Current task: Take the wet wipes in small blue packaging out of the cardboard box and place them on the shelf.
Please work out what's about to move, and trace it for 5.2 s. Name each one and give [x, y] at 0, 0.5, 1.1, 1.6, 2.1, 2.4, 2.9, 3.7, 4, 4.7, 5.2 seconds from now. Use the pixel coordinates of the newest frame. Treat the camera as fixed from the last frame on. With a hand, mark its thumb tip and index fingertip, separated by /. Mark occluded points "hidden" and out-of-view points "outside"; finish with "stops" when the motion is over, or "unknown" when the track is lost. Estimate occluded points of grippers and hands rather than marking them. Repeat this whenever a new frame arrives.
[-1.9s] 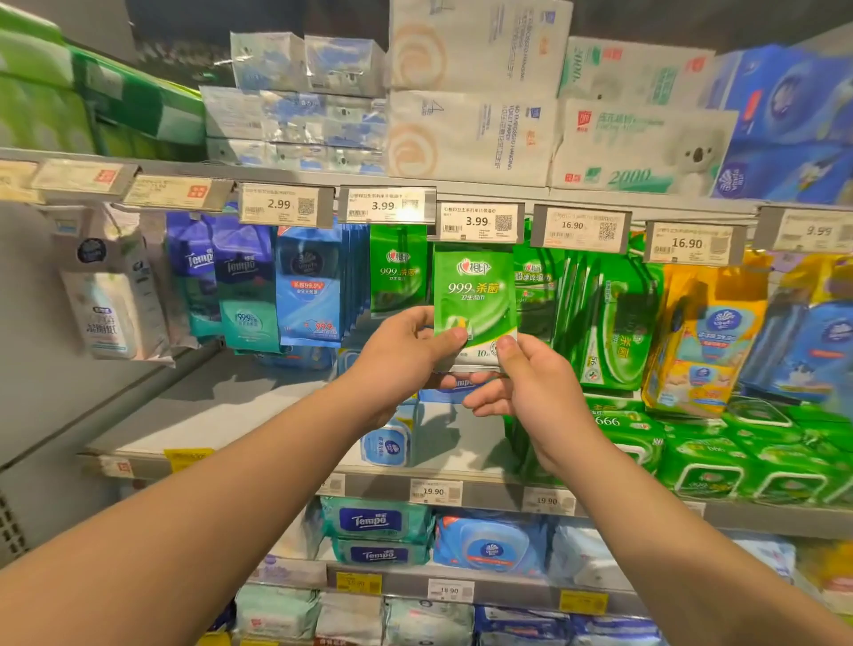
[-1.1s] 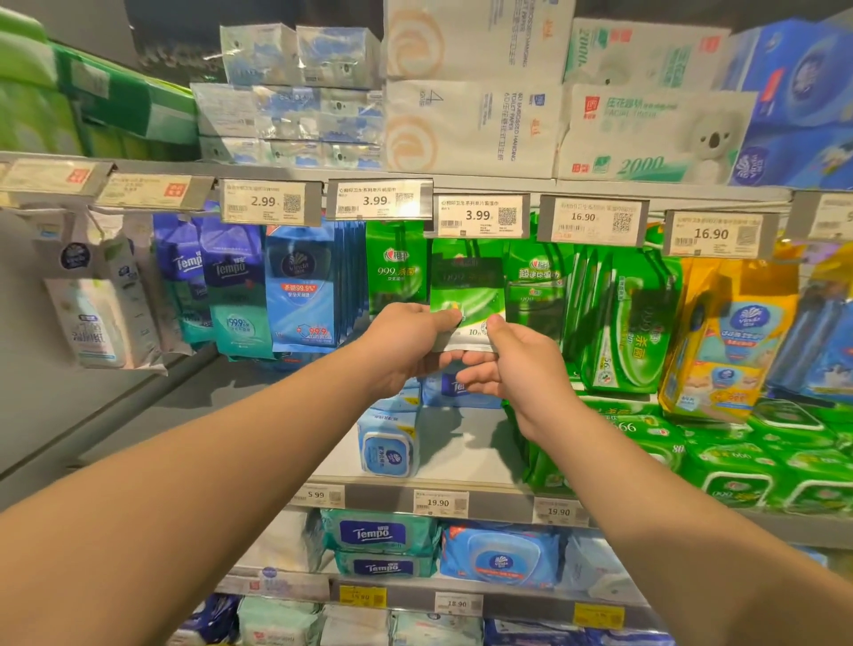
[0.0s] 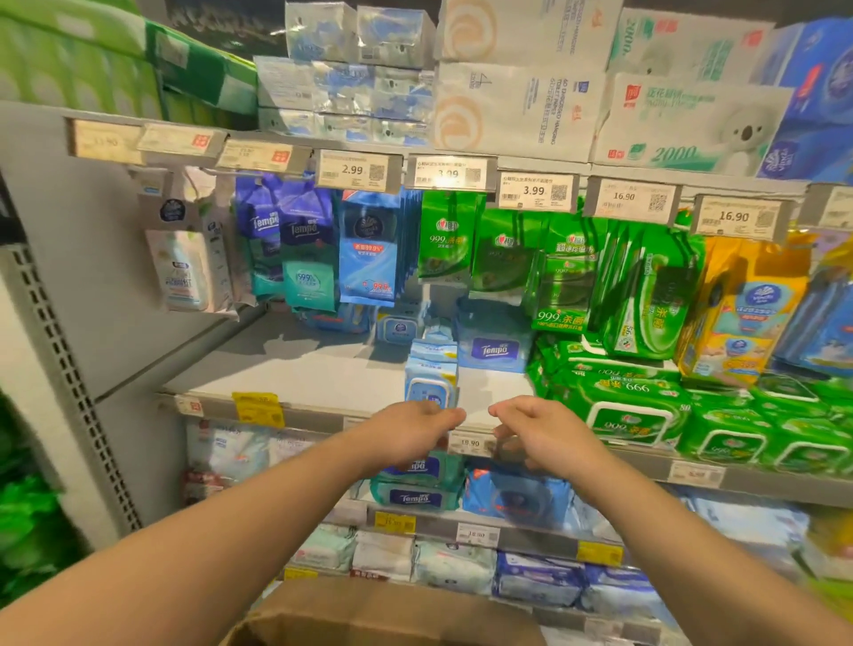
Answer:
left hand: [464, 407]/[450, 435] [404, 542]/[407, 525] outside outside outside outside outside outside outside outside outside
right hand: [497, 407]/[487, 420] [438, 522]/[433, 495] outside/[374, 638] outside outside outside outside outside outside outside outside

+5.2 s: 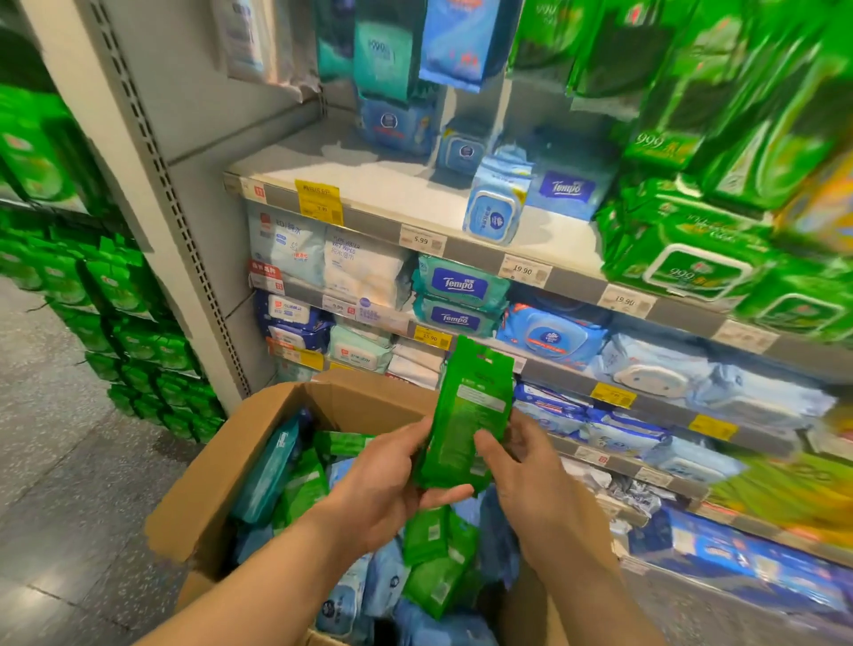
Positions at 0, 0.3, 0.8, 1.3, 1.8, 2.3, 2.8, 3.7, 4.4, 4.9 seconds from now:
green 999 wet wipes pack: [468, 416] [505, 386] [533, 331] [495, 257] [527, 120] [564, 7] [561, 13] [564, 17] [563, 14] [555, 23]
left hand: [436, 420]/[468, 426] [482, 398]/[507, 394] [518, 354]/[508, 341] [492, 278]/[470, 253] [495, 153]/[486, 158] [521, 36]/[513, 41] [526, 20]/[519, 41] [523, 27]/[518, 29] [534, 25]/[532, 53] [521, 77]/[521, 105]
right hand: [474, 431]/[480, 412] [506, 403]/[541, 355] [547, 330]/[515, 332] [482, 291]/[484, 263] [541, 139]/[534, 142] [580, 17]/[571, 43] [590, 1]/[568, 47] [586, 21]/[568, 33] [592, 3]/[568, 46] [569, 63]/[550, 100]

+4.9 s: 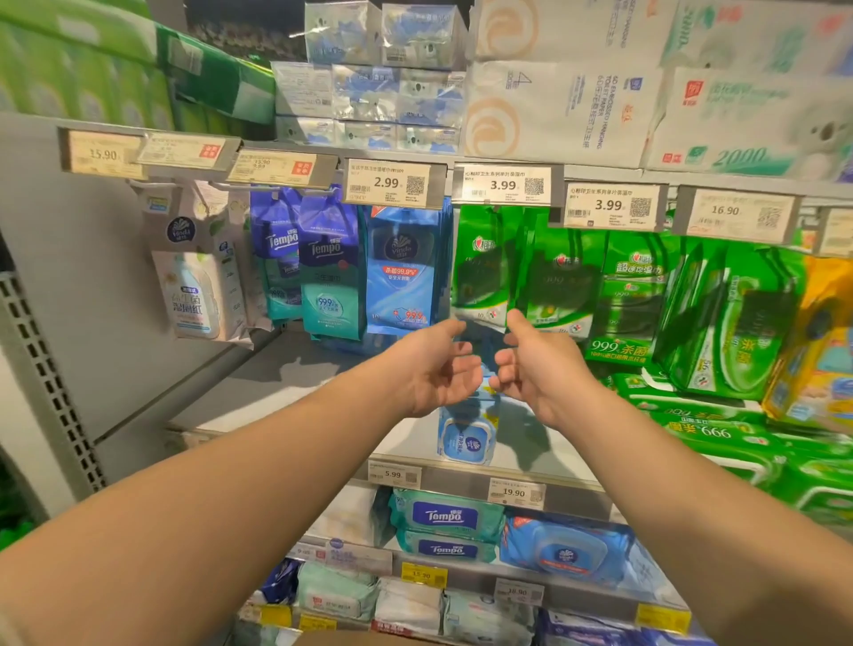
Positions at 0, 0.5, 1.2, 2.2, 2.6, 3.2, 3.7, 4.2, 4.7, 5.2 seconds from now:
left hand: [465, 326]/[471, 353] [446, 376]/[453, 408] [516, 469]/[465, 433] outside outside outside outside outside outside outside
right hand: [508, 311]/[498, 341] [523, 378]/[514, 388] [546, 494]/[541, 440] outside/[483, 637] outside outside outside outside outside outside

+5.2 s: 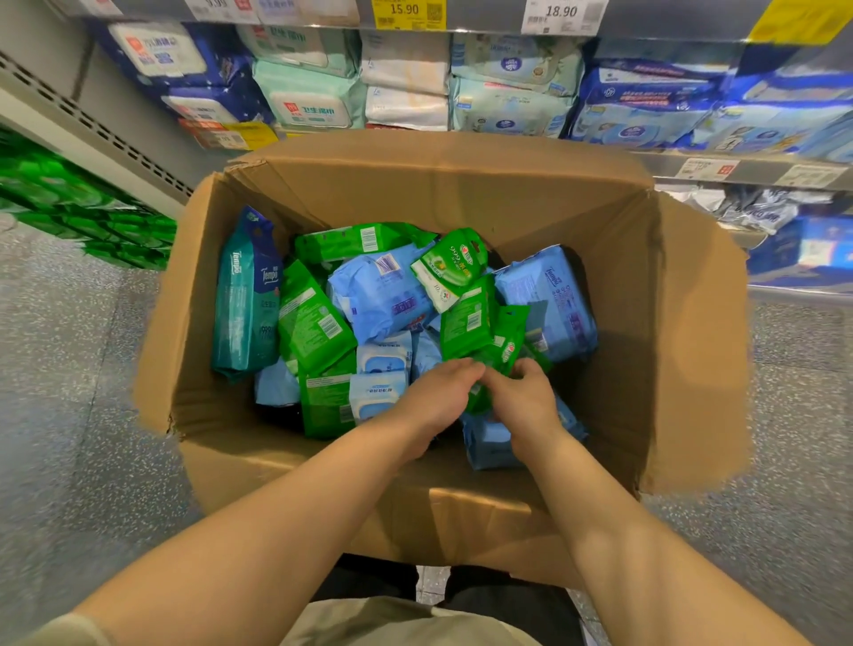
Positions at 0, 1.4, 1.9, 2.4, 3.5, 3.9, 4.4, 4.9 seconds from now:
green 999 wet wipes pack: [498, 353] [585, 50] outside hidden hidden hidden hidden hidden
left hand: [483, 358]/[482, 358] outside unknown
right hand: [475, 369]/[491, 369] [705, 103]/[717, 102] unknown

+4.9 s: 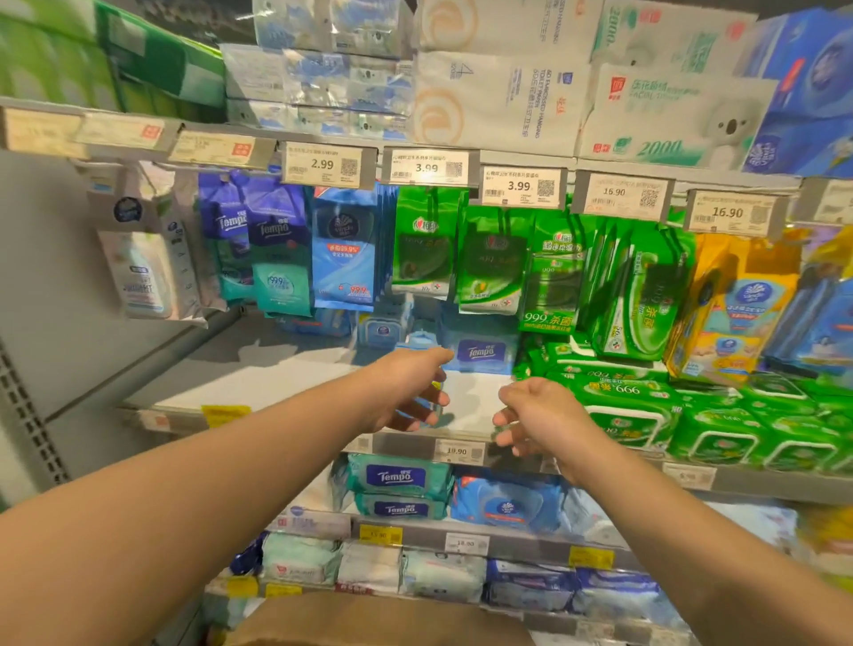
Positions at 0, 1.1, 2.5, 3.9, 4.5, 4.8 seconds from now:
left hand: [446, 352]/[444, 383] outside outside outside outside outside
right hand: [501, 392]/[500, 400] outside outside outside outside outside

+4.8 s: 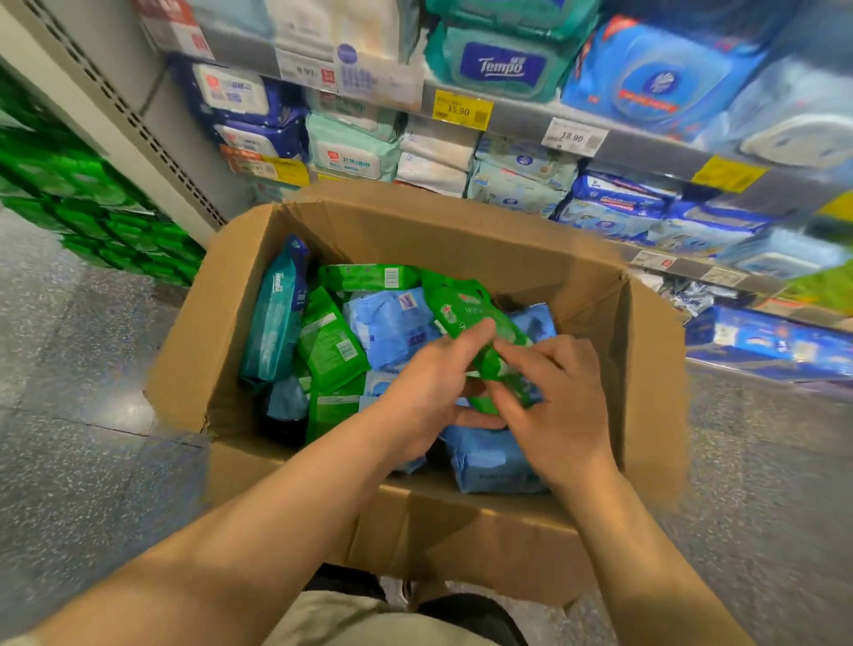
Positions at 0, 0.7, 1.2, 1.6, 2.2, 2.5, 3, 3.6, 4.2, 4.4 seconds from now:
green 999 wet wipes pack: [477, 340] [515, 179] outside hidden hidden hidden hidden hidden hidden hidden
left hand: [493, 326]/[515, 345] [513, 235]/[527, 219] outside unknown
right hand: [499, 375]/[499, 341] [604, 241]/[603, 231] [719, 44]/[695, 52] unknown

